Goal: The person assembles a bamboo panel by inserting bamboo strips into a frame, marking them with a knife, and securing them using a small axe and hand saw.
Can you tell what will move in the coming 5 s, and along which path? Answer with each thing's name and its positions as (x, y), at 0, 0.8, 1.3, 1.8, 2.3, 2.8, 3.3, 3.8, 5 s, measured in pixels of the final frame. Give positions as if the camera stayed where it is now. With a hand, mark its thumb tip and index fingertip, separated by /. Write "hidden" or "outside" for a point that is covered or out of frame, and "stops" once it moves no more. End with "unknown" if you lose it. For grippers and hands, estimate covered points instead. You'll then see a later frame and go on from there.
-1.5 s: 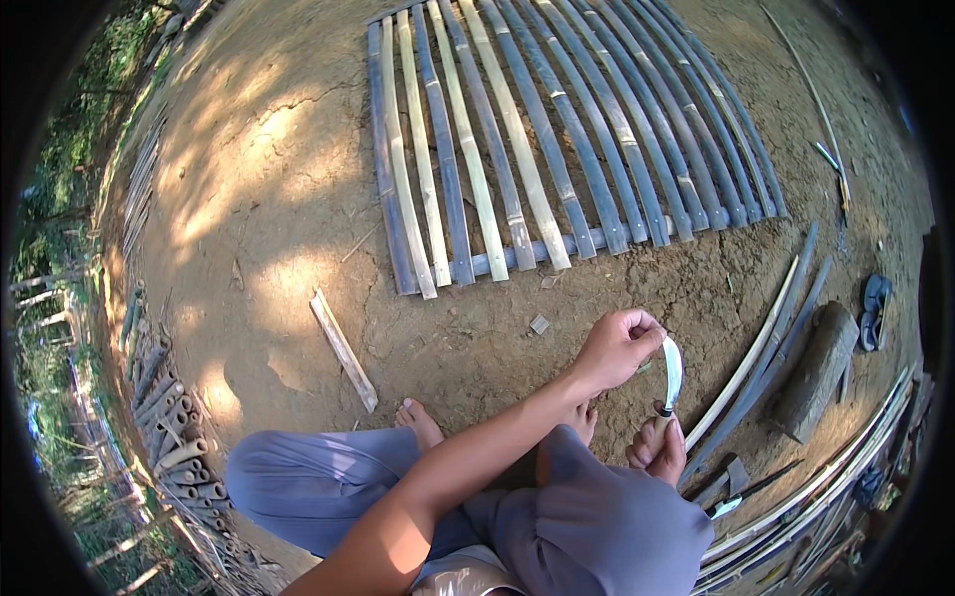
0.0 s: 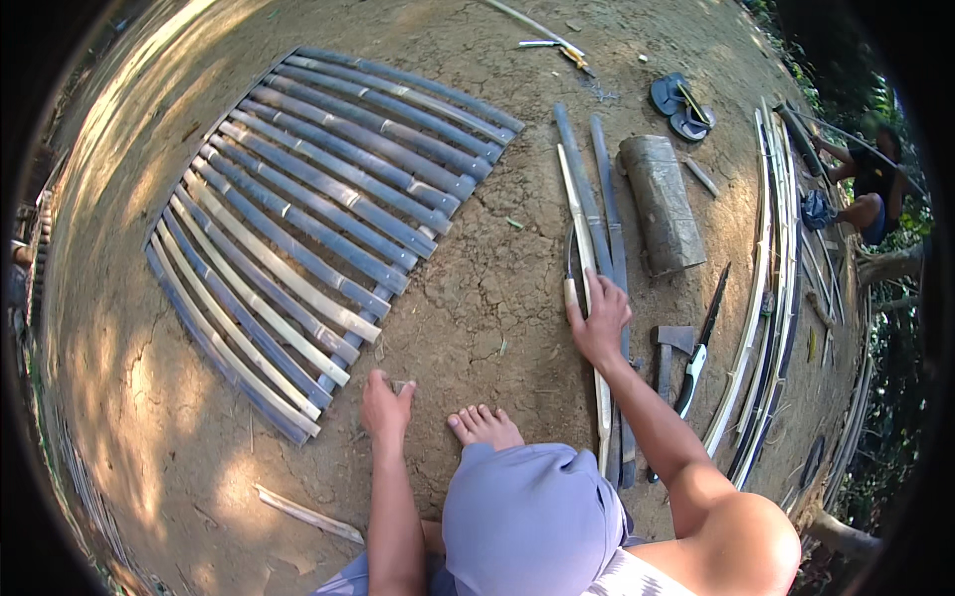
short pale split bamboo piece: (309, 516) (309, 516) (311, 519) (366, 378) (601, 339) (627, 320) stops
long dark bamboo strip: (601, 253) (601, 253) (601, 253) (601, 253) (601, 253) (601, 253) (601, 253) (613, 273) (374, 300)
left hand: (416, 398)/(400, 401) (352, 438)/(349, 445) (329, 511)/(330, 523) (388, 398)/(387, 379) (507, 351)/(492, 337) (354, 309)/(361, 307) (418, 279)/(430, 277) (373, 295)/(386, 289) (284, 355)/(301, 320)
right hand: (574, 314)/(591, 281) (456, 391)/(448, 380) (445, 377)/(447, 379) (419, 413)/(408, 371) (588, 386)/(608, 346) (635, 397)/(662, 369) (634, 449)/(647, 421) (633, 399)/(651, 384) (558, 229)/(563, 217)

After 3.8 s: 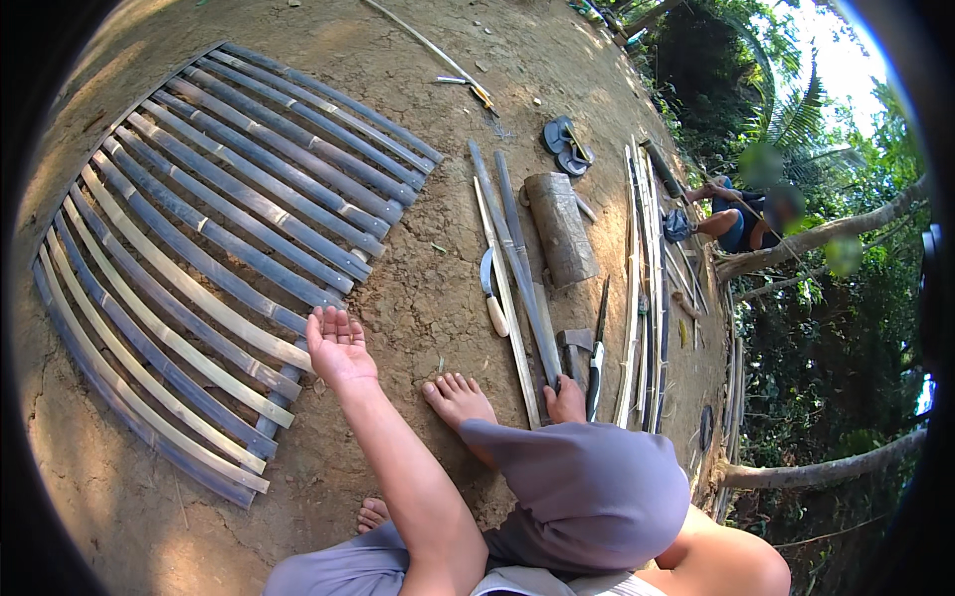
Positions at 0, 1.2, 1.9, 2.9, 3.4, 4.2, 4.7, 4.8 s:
long dark bamboo strip: (522, 280) (298, 322) (310, 303) (329, 284) (330, 291) (314, 295) (320, 295) (320, 304)
left hand: (303, 315)/(312, 308) (224, 392)/(231, 348) (277, 426)/(280, 422) (221, 508)/(220, 513) (190, 506)/(179, 523) (532, 266)/(496, 251) (289, 397)/(277, 389) (301, 386)/(289, 379)
right hand: (543, 387)/(555, 372) (483, 243)/(485, 232) (409, 198)/(391, 184) (380, 228)/(365, 210) (361, 232)/(343, 206) (370, 221)/(363, 205) (370, 197)/(380, 185) (381, 181)/(398, 156)

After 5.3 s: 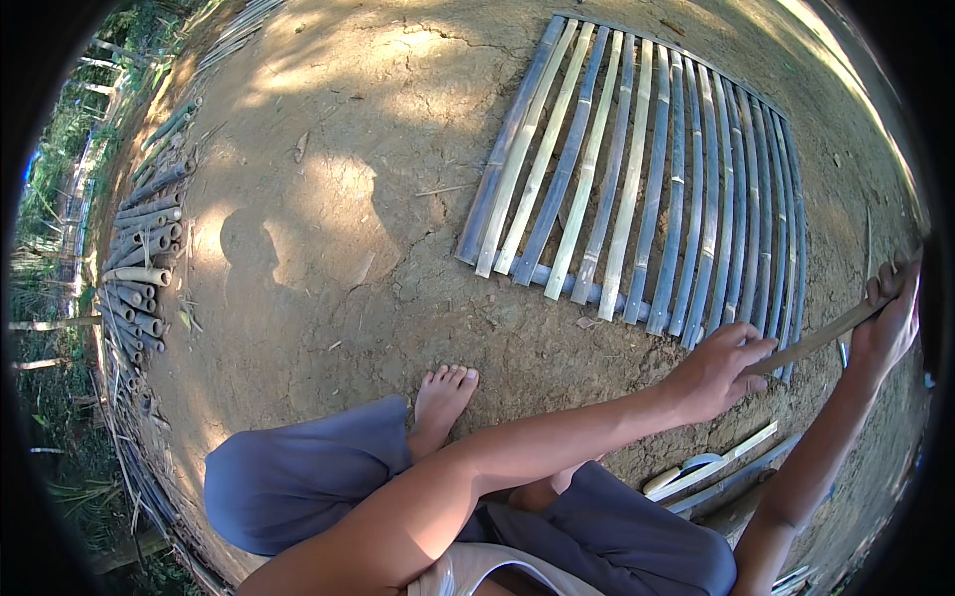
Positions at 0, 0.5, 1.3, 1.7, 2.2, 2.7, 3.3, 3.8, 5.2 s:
long dark bamboo strip: (818, 340) (653, 298) (638, 317) (629, 318) (624, 317) (609, 310) (616, 314) stops
left hand: (759, 378)/(759, 338) (433, 240)/(439, 243) (452, 246)/(452, 249) (451, 246)/(451, 250) (445, 242)/(443, 247) (429, 238)/(429, 241) (436, 240)/(432, 242) (448, 242)/(445, 247) (584, 259)/(576, 240)
right hand: (901, 265)/(892, 253) (670, 319)/(671, 288) (636, 322)/(632, 295) (635, 325)/(632, 295) (657, 331)/(655, 304) (651, 331)/(650, 306) (690, 334)/(693, 315) (696, 342)/(698, 324) (686, 340)/(689, 323)

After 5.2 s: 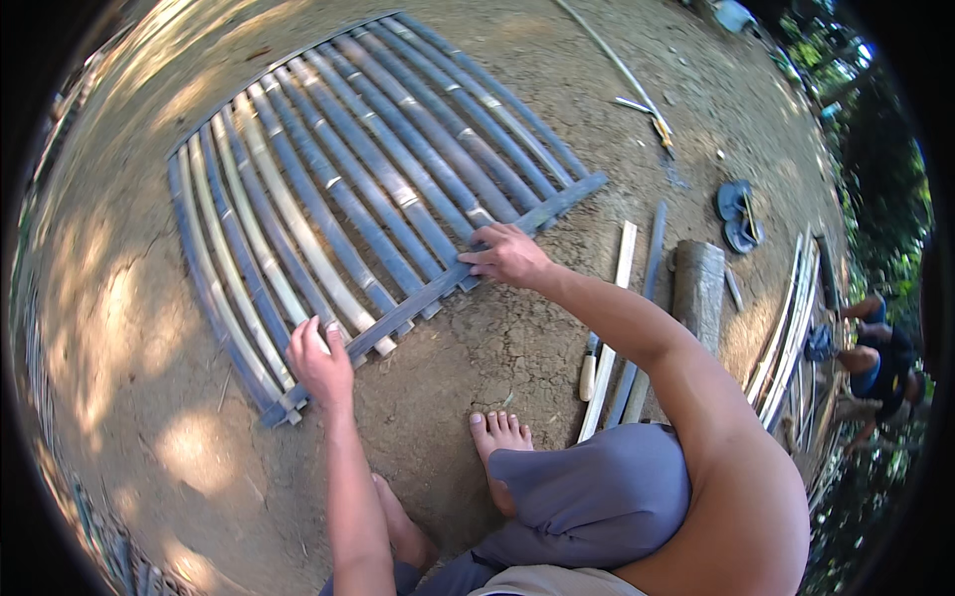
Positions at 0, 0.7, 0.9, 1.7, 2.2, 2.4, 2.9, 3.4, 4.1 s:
long dark bamboo strip: (440, 288) (456, 328) (456, 328) (456, 268) (451, 271) (452, 275) (442, 277) (434, 292) (509, 238)
left hand: (332, 329)/(314, 321) (446, 261)/(408, 237) (452, 253)/(413, 230) (363, 266)/(336, 263) (284, 401)/(282, 405) (279, 401)/(280, 405) (270, 407)/(271, 409) (254, 412)/(246, 419) (542, 178)/(519, 154)
right hand: (476, 274)/(462, 260) (576, 171)/(584, 158) (564, 168)/(576, 150) (500, 254)/(480, 236) (487, 265)/(470, 249) (483, 270)/(467, 253) (470, 277)/(463, 253) (461, 283)/(463, 256) (462, 273)/(457, 256)

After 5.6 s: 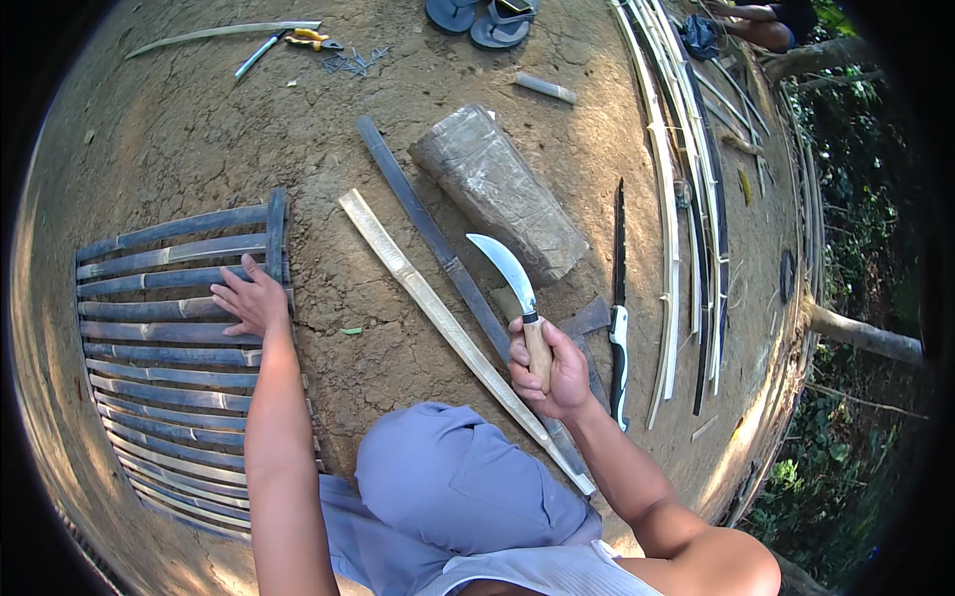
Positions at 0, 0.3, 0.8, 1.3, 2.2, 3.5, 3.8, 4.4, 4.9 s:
curved knife with wooden handle: (530, 313) (528, 298) (483, 255) (417, 231) (388, 251) (805, 156) (825, 173) (670, 103) (318, 262)
right hand: (546, 321)/(513, 328) (556, 303)/(513, 308) (513, 253)/(465, 266) (440, 226)/(400, 245) (406, 247)/(373, 267) (804, 173)/(800, 142) (822, 187)/(814, 154) (688, 129)/(646, 104) (331, 270)/(312, 258)

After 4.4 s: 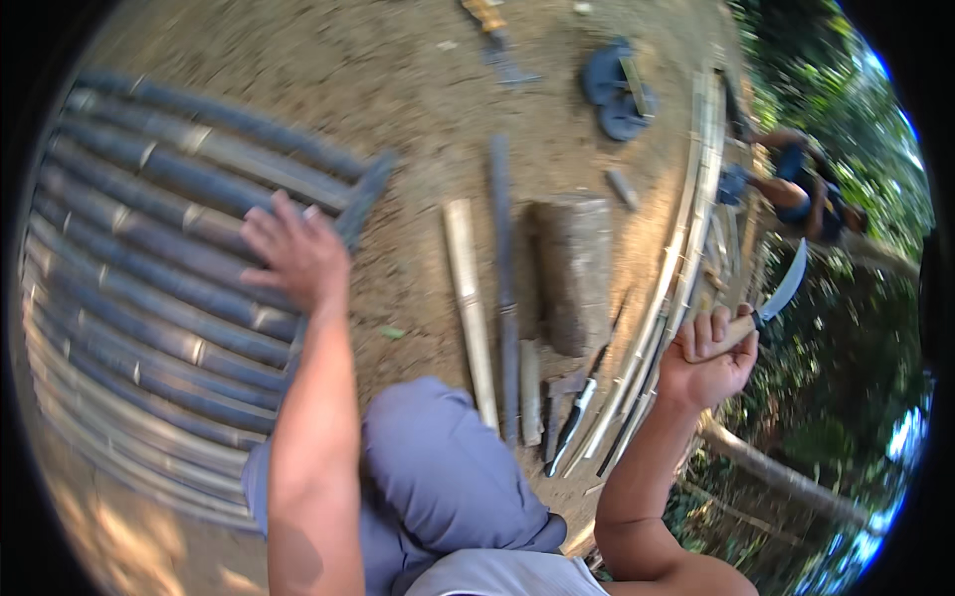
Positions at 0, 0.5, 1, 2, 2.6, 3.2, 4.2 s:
curved knife with wooden handle: (757, 319) (416, 266) (400, 257) (397, 241) (392, 212) (393, 215) (407, 213)
right hand: (752, 330)/(744, 310) (439, 285)/(423, 262) (426, 267)/(407, 254) (425, 241)/(399, 230) (396, 218)/(403, 215) (402, 215)/(412, 234) (434, 193)/(393, 200)

